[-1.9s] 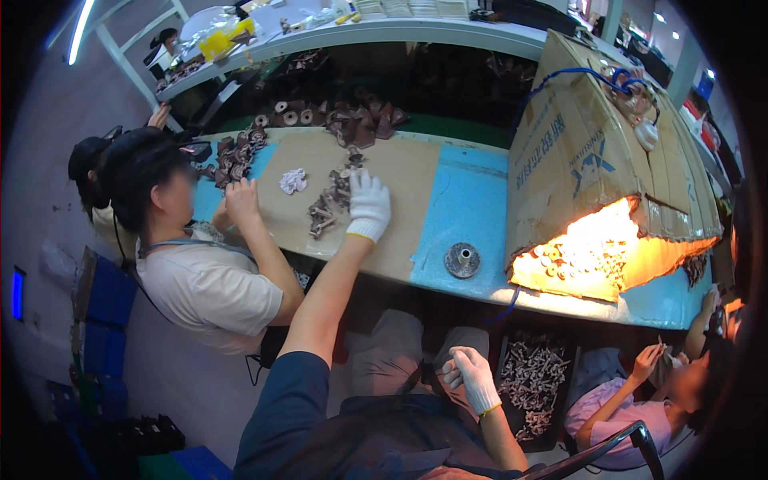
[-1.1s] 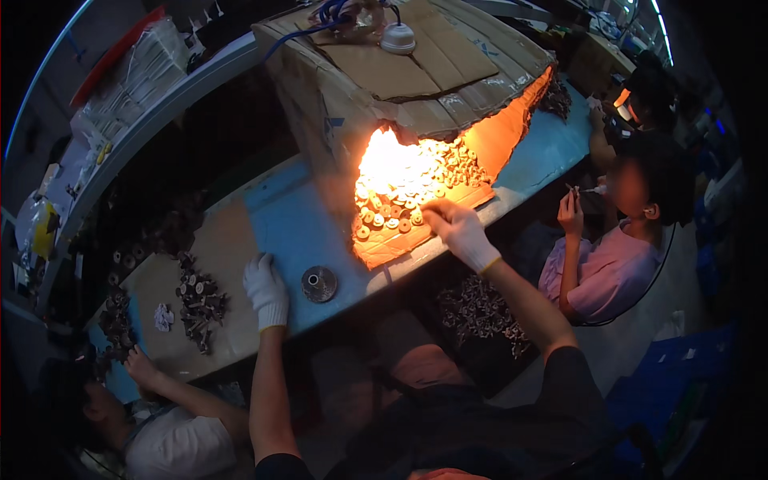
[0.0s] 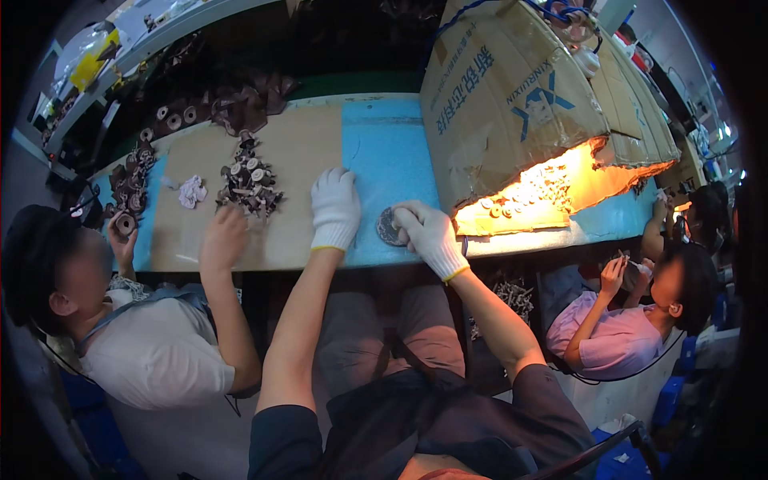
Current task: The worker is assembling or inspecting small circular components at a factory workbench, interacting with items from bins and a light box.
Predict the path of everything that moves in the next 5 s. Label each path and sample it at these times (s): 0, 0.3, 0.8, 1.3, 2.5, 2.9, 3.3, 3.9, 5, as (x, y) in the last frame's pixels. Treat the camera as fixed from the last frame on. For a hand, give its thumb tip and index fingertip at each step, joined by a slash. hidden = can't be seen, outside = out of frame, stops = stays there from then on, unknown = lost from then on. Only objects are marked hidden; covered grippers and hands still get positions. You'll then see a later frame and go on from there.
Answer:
small dark brown figurine part: hidden hidden hidden hidden (479, 353) (483, 352) (488, 350) (418, 210) hidden
left hand: (351, 185)/(351, 175) (351, 186)/(352, 175) (346, 184)/(348, 175) (336, 180)/(337, 170) (338, 178)/(336, 168) (340, 181)/(340, 172) (348, 184)/(348, 175) (352, 184)/(353, 175) (377, 197)/(388, 189)
right hand: (401, 210)/(396, 213) (398, 211)/(396, 212) (411, 223)/(409, 220) (504, 346)/(513, 347) (471, 357)/(480, 361) (476, 356)/(476, 349) (498, 345)/(488, 345) (408, 219)/(418, 200) (385, 223)/(389, 214)

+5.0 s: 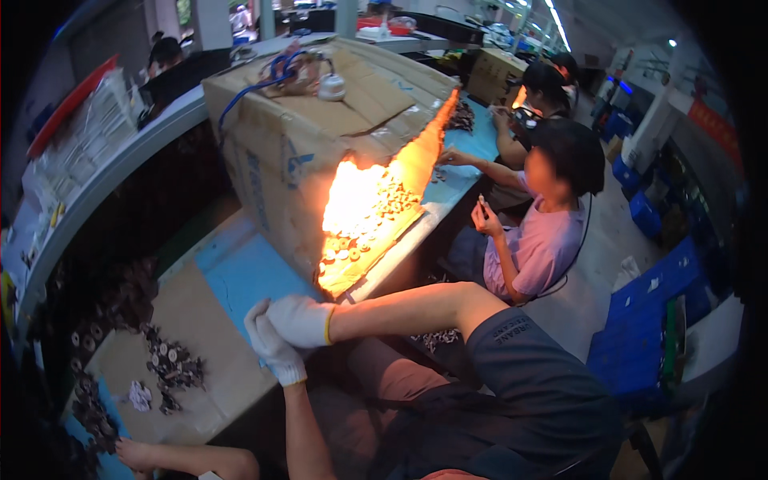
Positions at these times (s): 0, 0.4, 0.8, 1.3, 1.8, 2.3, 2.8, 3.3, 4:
small beige disc with center hole: hidden hidden hidden hidden hidden (286, 320) (321, 344) (327, 354) hidden
small dark brown figurine part: hidden hidden hidden hidden hidden (300, 326) (330, 341) (333, 348) (237, 345)
left hand: (260, 316)/(265, 303) (269, 305)/(277, 297) (250, 312)/(257, 302) (259, 312)/(263, 304) (255, 303)/(259, 295) (277, 327)/(310, 334) (330, 346)/(321, 345) (335, 358)/(318, 350) (240, 346)/(232, 350)
right hand: (284, 328)/(283, 319) (290, 328)/(290, 319) (273, 326)/(272, 315) (276, 327)/(274, 317) (279, 317)/(275, 306) (294, 319)/(290, 306) (317, 325)/(322, 331) (325, 338)/(323, 343) (340, 358)/(337, 360)

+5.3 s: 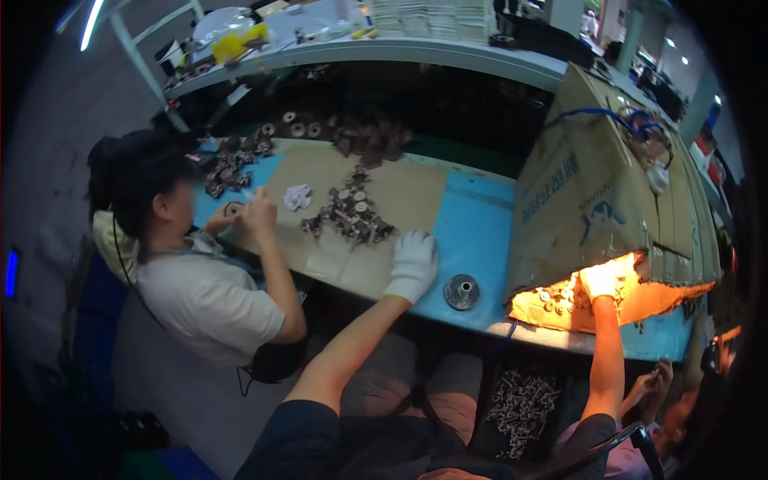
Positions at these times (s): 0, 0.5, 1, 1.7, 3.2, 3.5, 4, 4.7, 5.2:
small dark brown figurine part: hidden hidden hidden hidden hidden hidden hidden (502, 440) (480, 433)
left hand: (434, 247)/(432, 240) (439, 246)/(437, 242) (434, 248)/(432, 239) (425, 249)/(424, 238) (432, 249)/(432, 240) (433, 251)/(432, 240) (427, 245)/(426, 237) (422, 240)/(420, 229) (420, 244)/(417, 237)
right hand: (587, 259)/(591, 261) (598, 291)/(599, 293) (481, 303)/(475, 298) (581, 254)/(583, 257) (462, 293)/(465, 282) (465, 297)/(467, 284) (492, 381)/(497, 374) (509, 442)/(519, 442) (477, 433)/(489, 435)

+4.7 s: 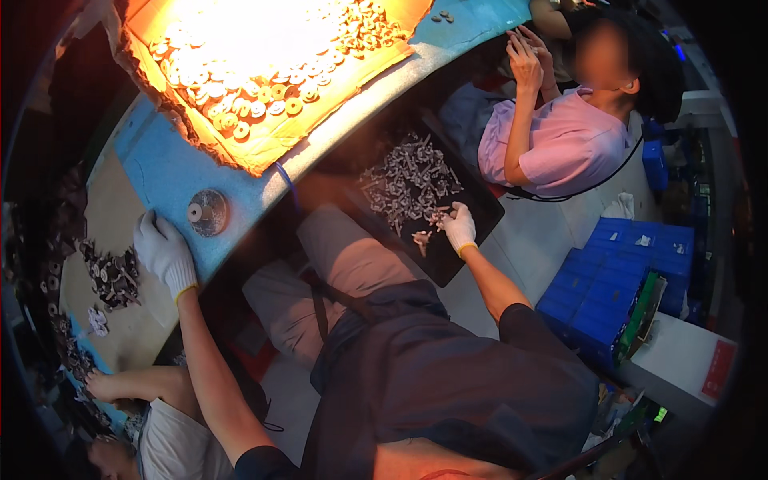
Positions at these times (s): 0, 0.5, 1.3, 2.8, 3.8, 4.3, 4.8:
small dark brown figurine part: (440, 218) (416, 237) (306, 187) (188, 187) hidden hidden hidden
left hand: (158, 218)/(150, 212) (162, 220)/(157, 218) (170, 211)/(161, 207) (166, 204)/(173, 188) (142, 221)/(133, 213) (172, 194)/(166, 186) (169, 206)/(162, 197)
right hand: (447, 214)/(455, 204) (413, 241)/(424, 229) (313, 197)/(305, 167) (194, 199)/(190, 173) (331, 221)/(328, 217) (293, 43)/(298, 39) (288, 42)/(293, 43)

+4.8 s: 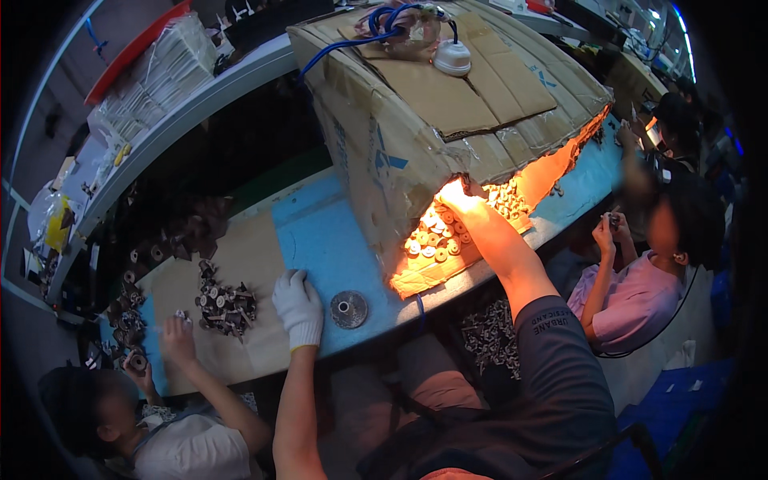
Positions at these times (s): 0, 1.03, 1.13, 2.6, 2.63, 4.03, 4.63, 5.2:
left hand: (306, 282)/(302, 273) (312, 277)/(308, 268) (311, 277)/(308, 269) (299, 282)/(296, 272) (300, 281)/(297, 272) (313, 276)/(311, 268) (316, 275)/(312, 270) (319, 272)/(315, 269)
right hand: (435, 186)/(439, 187) (350, 296)/(352, 292) (350, 296)/(351, 291) (500, 310)/(513, 298) (501, 310)/(512, 298) (353, 291)/(358, 264) (346, 299)/(360, 283) (342, 299)/(354, 283)

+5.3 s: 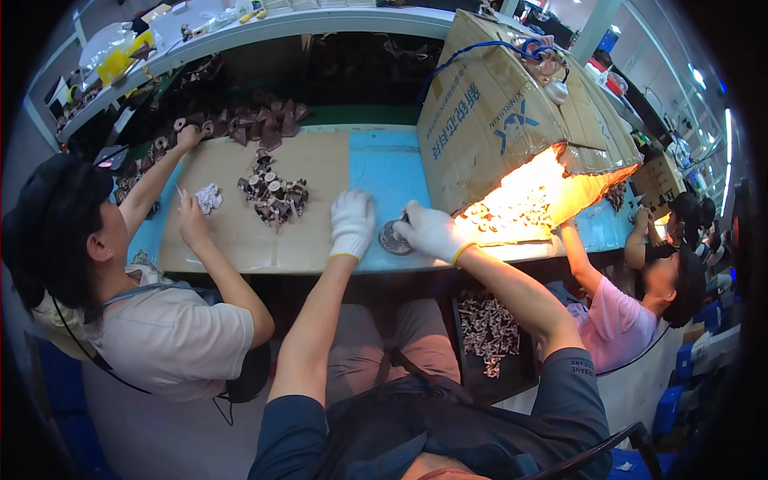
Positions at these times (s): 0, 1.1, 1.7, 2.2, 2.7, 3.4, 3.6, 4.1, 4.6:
small beige disc with center hole: hidden hidden hidden (484, 198) (393, 233) (397, 233) (397, 233) (405, 230) (405, 230)
left hand: (369, 202)/(365, 197) (345, 199)/(342, 188) (347, 210)/(337, 193) (348, 210)/(342, 202) (363, 208)/(360, 200) (362, 208)/(360, 200) (363, 208)/(360, 200) (360, 205)/(358, 198) (349, 203)/(346, 194)
right hand: (397, 222)/(410, 215) (465, 250)/(463, 257) (478, 185)/(480, 187) (486, 200)/(480, 201) (398, 240)/(397, 228) (402, 240)/(401, 231) (402, 241)/(401, 231) (446, 279)/(448, 268) (487, 373)/(496, 369)

